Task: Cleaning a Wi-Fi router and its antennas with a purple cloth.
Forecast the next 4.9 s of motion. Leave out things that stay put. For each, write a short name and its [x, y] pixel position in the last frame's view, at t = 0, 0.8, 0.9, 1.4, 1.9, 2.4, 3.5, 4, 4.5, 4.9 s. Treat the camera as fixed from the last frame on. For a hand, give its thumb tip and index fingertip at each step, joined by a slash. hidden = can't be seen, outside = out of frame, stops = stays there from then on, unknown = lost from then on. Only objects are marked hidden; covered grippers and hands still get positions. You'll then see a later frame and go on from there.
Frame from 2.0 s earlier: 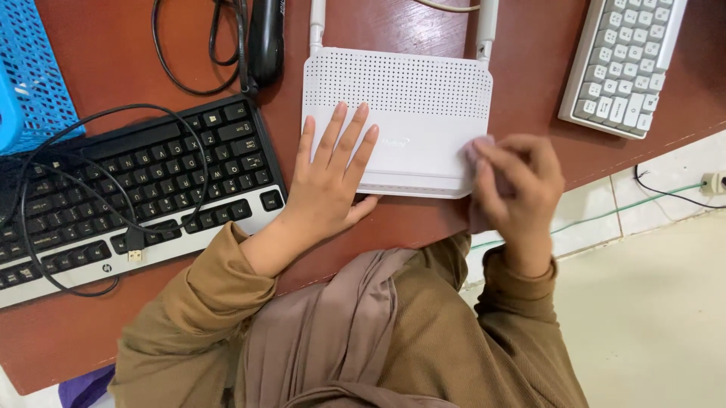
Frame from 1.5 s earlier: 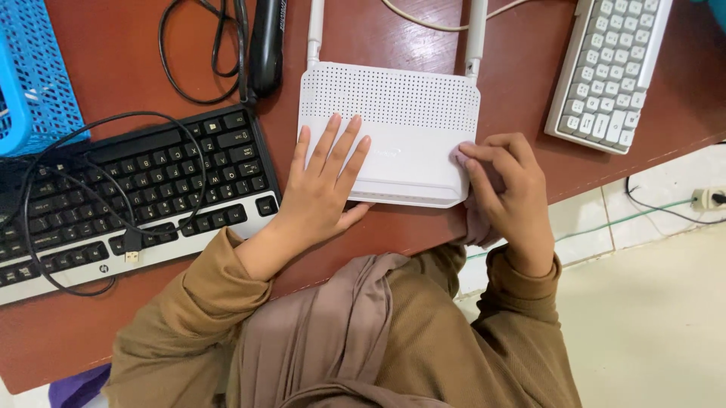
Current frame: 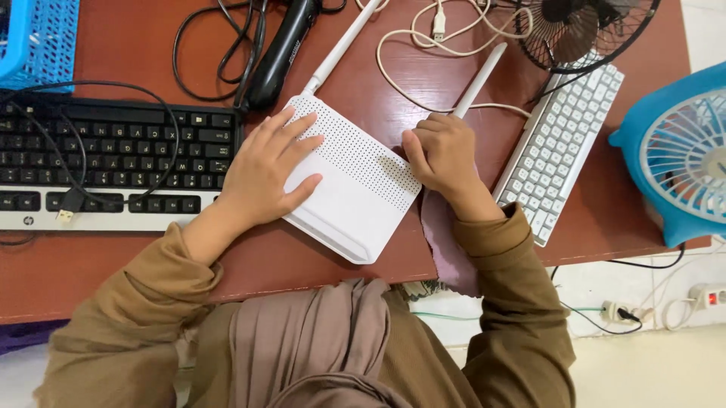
white Wi-Fi router: [346, 179] [344, 181] [344, 181] [352, 186] [341, 194] [332, 205] [322, 213] [320, 212] [325, 214] [324, 223]
purple cloth: [447, 236] [444, 228] [450, 223] [454, 204] [458, 204] [467, 192] [430, 201] [427, 198] [430, 214] [437, 186]
left hand: [319, 177]/[319, 139] [310, 164]/[286, 111] [312, 171]/[286, 114] [324, 188]/[309, 134] [308, 154]/[291, 92] [297, 178]/[290, 141] [280, 175]/[282, 149] [278, 173]/[280, 148] [286, 176]/[287, 151] [292, 184]/[296, 162]
right hand: [404, 133]/[416, 152] [439, 117]/[446, 140] [446, 108]/[459, 125] [440, 123]/[467, 103] [452, 129]/[495, 118] [541, 55]/[494, 48] [506, 86]/[459, 121] [507, 74]/[450, 112] [479, 84]/[447, 150] [519, 60]/[477, 91]

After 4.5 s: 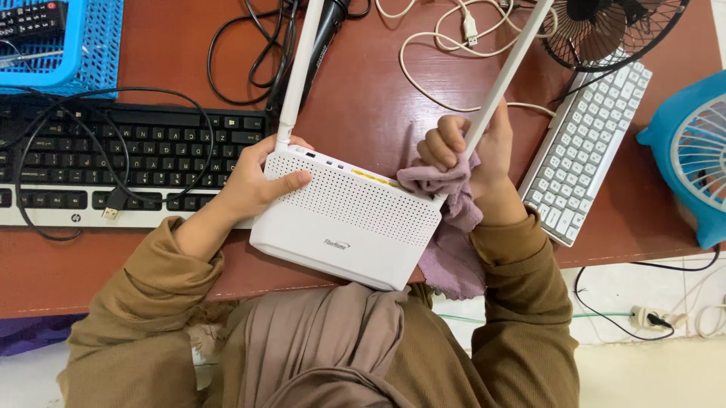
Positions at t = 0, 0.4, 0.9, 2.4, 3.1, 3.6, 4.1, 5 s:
white Wi-Fi router: [346, 215] [345, 223] [342, 223] [350, 226] [285, 201] [219, 190] [230, 172] [224, 165]
purple cloth: [450, 215] [458, 187] [462, 183] [453, 180] [459, 198] [425, 217] [416, 209] [372, 220]
left hand: [308, 178]/[309, 153] [314, 186]/[317, 164] [307, 190]/[312, 161] [313, 192]/[317, 167] [250, 145]/[268, 115] [212, 129]/[240, 106] [241, 89]/[230, 47] [328, 218]/[318, 201]
right hand: [501, 85]/[468, 152] [543, 60]/[499, 92] [501, 159]/[491, 54] [502, 75]/[476, 72] [525, 131]/[494, 110] [421, 193]/[409, 170] [424, 161]/[413, 145] [365, 191]/[355, 177]

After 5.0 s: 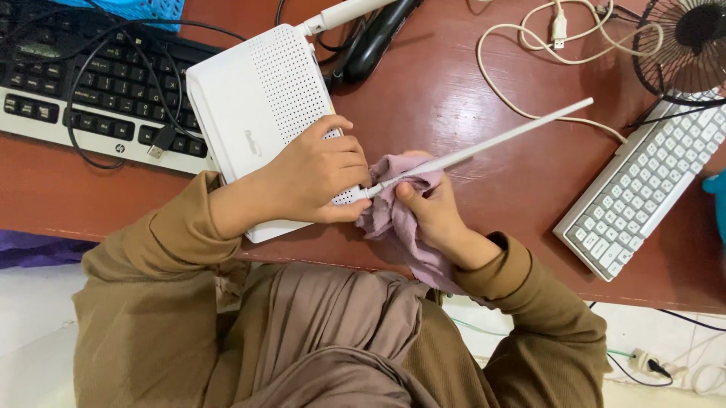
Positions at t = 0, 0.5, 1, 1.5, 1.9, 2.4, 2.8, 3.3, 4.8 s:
purple cloth: [408, 215] [419, 215] [412, 221] [422, 218] [481, 189] [496, 177] [495, 177] [508, 172] [440, 212]
right hand: [408, 185]/[398, 168] [438, 188]/[394, 175] [402, 197]/[390, 168] [427, 178]/[418, 160] [564, 110]/[517, 110] [594, 101]/[569, 82] [582, 104]/[585, 79] [604, 94]/[616, 66] [434, 178]/[423, 147]

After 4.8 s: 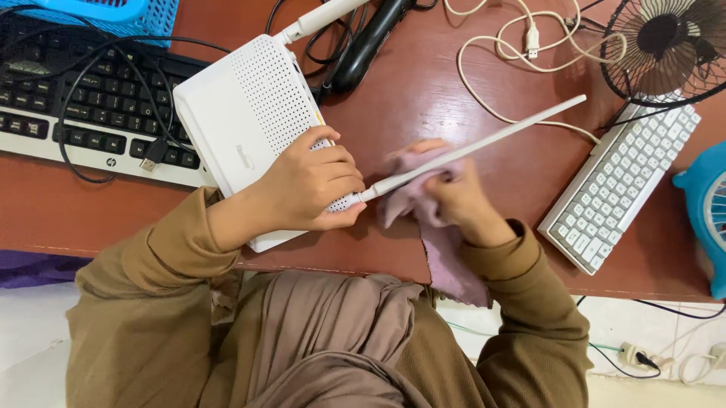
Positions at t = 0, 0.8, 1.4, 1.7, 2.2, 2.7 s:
purple cloth: [431, 215] [475, 184] [412, 222] [415, 228] [450, 201] [493, 182]
right hand: [425, 182]/[413, 152] [555, 110]/[542, 86] [388, 199]/[378, 165] [386, 199]/[381, 173] [490, 123]/[470, 113] [586, 88]/[553, 83]

